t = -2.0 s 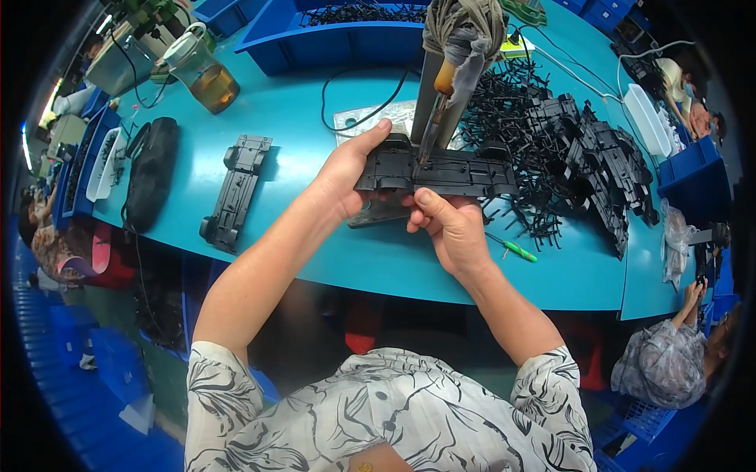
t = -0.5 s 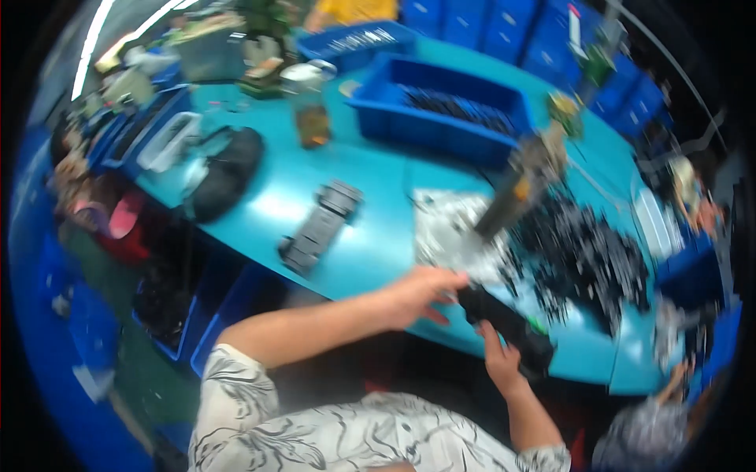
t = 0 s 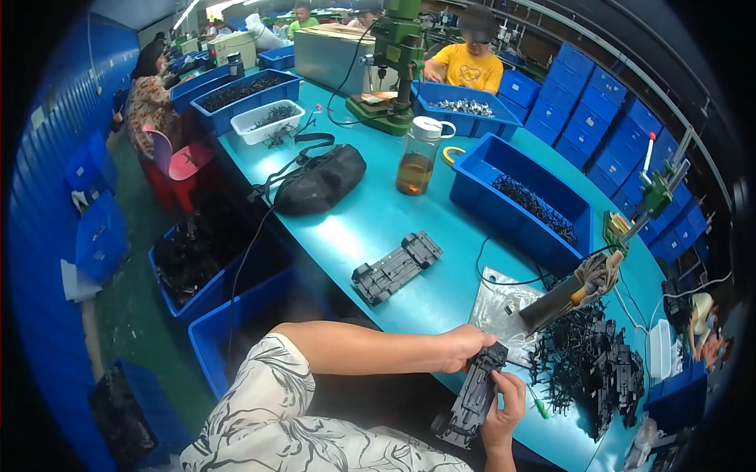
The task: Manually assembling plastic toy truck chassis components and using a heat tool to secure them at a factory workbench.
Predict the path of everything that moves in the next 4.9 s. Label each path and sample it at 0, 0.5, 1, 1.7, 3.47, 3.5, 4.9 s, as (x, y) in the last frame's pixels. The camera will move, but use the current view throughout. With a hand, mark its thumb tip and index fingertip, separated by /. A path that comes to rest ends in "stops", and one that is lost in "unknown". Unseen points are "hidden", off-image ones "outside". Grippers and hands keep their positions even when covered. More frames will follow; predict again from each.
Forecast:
black plastic toy truck chassis: (472, 395) (472, 412) (468, 424) (465, 424) (477, 417) (476, 417) (475, 385)
left hand: (497, 335)/(497, 349) (505, 363)/(501, 370) (503, 382)/(498, 389) (496, 383)/(490, 388) (500, 380)/(504, 367) (501, 383)/(501, 374) (495, 342)/(491, 350)
right hand: (495, 392)/(497, 376) (516, 380)/(513, 381) (509, 397)/(514, 398) (503, 395)/(512, 393) (529, 393)/(515, 384) (528, 393)/(514, 384) (514, 370)/(506, 366)

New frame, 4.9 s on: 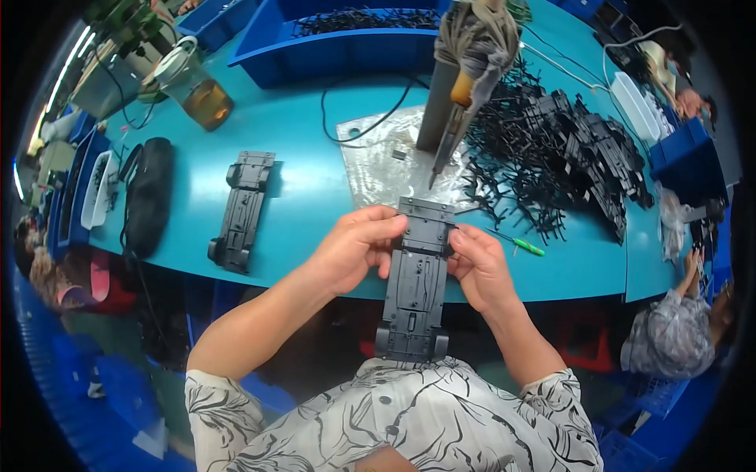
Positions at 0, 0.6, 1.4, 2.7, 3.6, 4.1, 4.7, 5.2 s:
left hand: (402, 216)/(410, 224) (412, 205)/(421, 218) (410, 191)/(421, 211) (413, 191)/(422, 206) (410, 185)/(425, 204) stops
right hand: (457, 232)/(445, 229) (475, 229)/(459, 222) (481, 220)/(470, 228) (482, 219)/(463, 216) (481, 213)/(470, 225) stops

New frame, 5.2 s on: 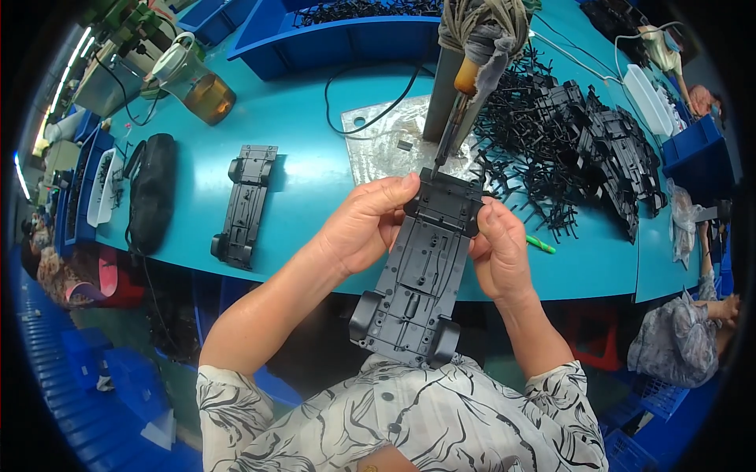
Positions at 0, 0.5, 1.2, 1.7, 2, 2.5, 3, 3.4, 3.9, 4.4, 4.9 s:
black plastic toy truck chassis: (425, 265) (411, 267) (407, 267) (408, 264) (406, 263) (405, 261) (401, 259) (398, 257) (400, 253) (401, 256) (397, 262)
left hand: (411, 172)/(430, 189) (389, 188)/(400, 201) (373, 182)/(387, 198) (370, 183)/(390, 189) (369, 181)/(390, 188) (371, 177)/(387, 187) (374, 171)/(386, 183) (377, 166)/(386, 180) (378, 163)/(380, 187) (378, 166)/(380, 190) (379, 173)/(384, 192)
right hand: (485, 204)/(474, 215) (460, 213)/(438, 212) (455, 202)/(435, 206) (453, 194)/(437, 204) (453, 193)/(437, 205) (453, 195)/(437, 205) (452, 193)/(436, 202) (450, 194)/(436, 205) (453, 194)/(431, 196) (452, 196)/(435, 203) (451, 203)/(435, 211)

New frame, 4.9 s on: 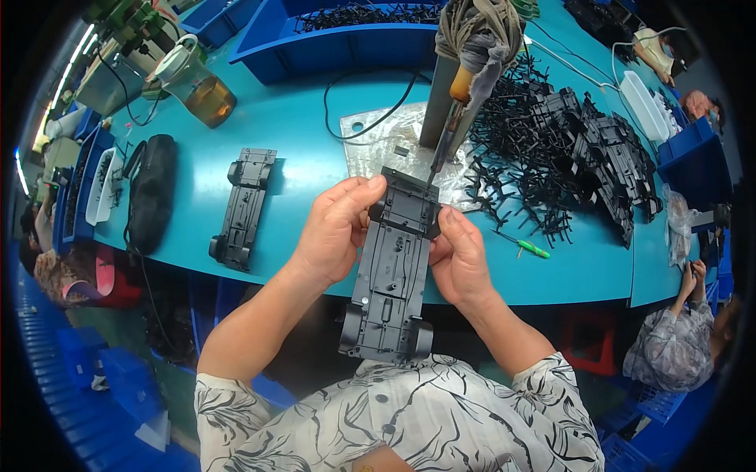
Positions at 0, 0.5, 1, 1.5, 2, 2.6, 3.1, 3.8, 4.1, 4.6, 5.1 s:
black plastic toy truck chassis: (392, 264) (390, 259) (397, 273) (389, 288) (389, 308) (270, 201) (292, 163) stops
black plastic toy truck chassis: hidden hidden hidden hidden hidden hidden hidden hidden hidden (614, 204) (622, 177)
small black plastic axle piece: hidden hidden hidden hidden hidden hidden (530, 206) (473, 258) (462, 270) (438, 278) (446, 289)
left hand: (375, 177)/(380, 196) (372, 171)/(378, 190) (381, 202)/(385, 212) (405, 219)/(403, 237) (417, 240)/(415, 254) (252, 131)/(261, 145) (267, 140)/(251, 146) (451, 265)/(437, 243) (453, 268)/(448, 259) (433, 273)/(426, 280) (438, 286)/(436, 284)
right hand: (445, 207)/(431, 216) (444, 203)/(429, 209) (442, 224)/(426, 218) (445, 251)/(438, 254) (451, 264)/(445, 276) (504, 226)/(509, 212) (547, 186)/(536, 191) (496, 235)/(491, 246) (469, 252)/(465, 262) (596, 212)/(609, 194) (630, 210)/(634, 207)

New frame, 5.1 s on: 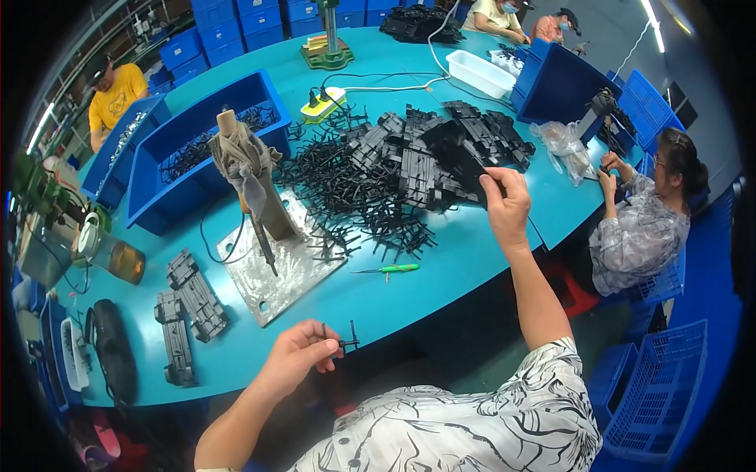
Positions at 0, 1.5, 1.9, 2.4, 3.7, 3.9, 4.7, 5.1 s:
black plastic toy truck chassis: (458, 158) (356, 286) (354, 303) (350, 301) (355, 299) (354, 297) (360, 290) (357, 289)
small black plastic axle piece: (344, 340) (349, 331) (352, 334) (355, 337) (400, 286) (412, 294) (369, 321) (366, 324)
left hand: (333, 341)/(335, 340) (353, 337)/(362, 335) (349, 333)/(359, 336) (333, 327)/(354, 335) (343, 341)/(337, 319) (347, 339)/(341, 318) (352, 333)/(346, 314) (350, 333)/(345, 314)
right hand: (483, 179)/(484, 174) (386, 293)/(382, 288) (388, 300)/(384, 281) (371, 340)/(365, 332) (410, 275)/(401, 271) (414, 286)/(408, 278) (381, 329)/(377, 323) (382, 330)/(373, 325)

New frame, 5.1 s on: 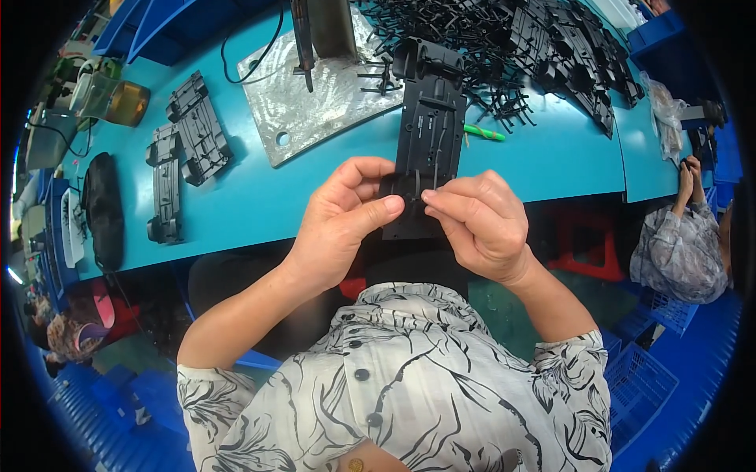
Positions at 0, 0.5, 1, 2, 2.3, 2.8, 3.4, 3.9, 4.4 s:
black plastic toy truck chassis: (425, 139) (425, 138) (425, 137) (423, 133) (423, 132) (425, 131) (457, 138) (464, 159) (424, 159)
small black plastic axle piece: (423, 192) (422, 192) (419, 190) (418, 195) (414, 201) (410, 203) (407, 172) hidden hidden
left hand: (399, 199)/(397, 171) (399, 198)/(397, 171) (399, 198)/(397, 171) (394, 181)/(388, 168) (396, 187)/(388, 171) (394, 190)/(386, 174) (394, 196)/(391, 176) (414, 219)/(411, 169) (359, 156)/(372, 163)
right hand: (439, 206)/(435, 196) (440, 206)/(432, 196) (436, 204)/(429, 196) (441, 198)/(441, 193) (431, 195)/(428, 200) (426, 189)/(431, 204) (443, 190)/(438, 171) (452, 186)/(430, 185) (420, 170)/(404, 156)

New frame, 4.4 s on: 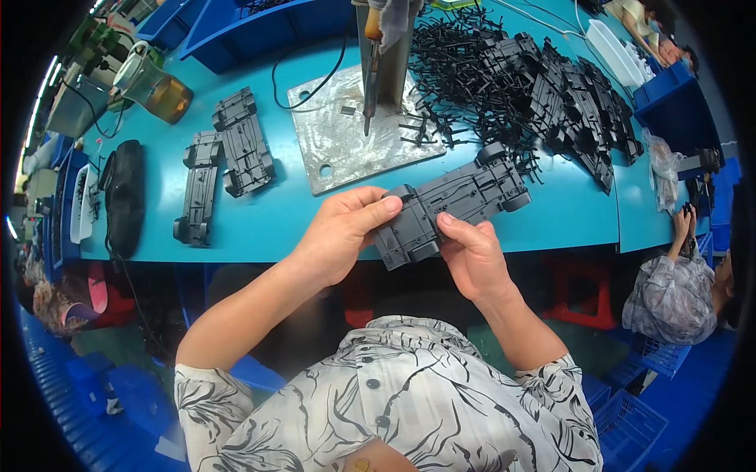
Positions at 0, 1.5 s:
black plastic toy truck chassis: (449, 206) (405, 150)
left hand: (396, 197)/(405, 205) (339, 132)/(355, 142)
right hand: (445, 216)/(431, 202) (395, 160)/(385, 148)

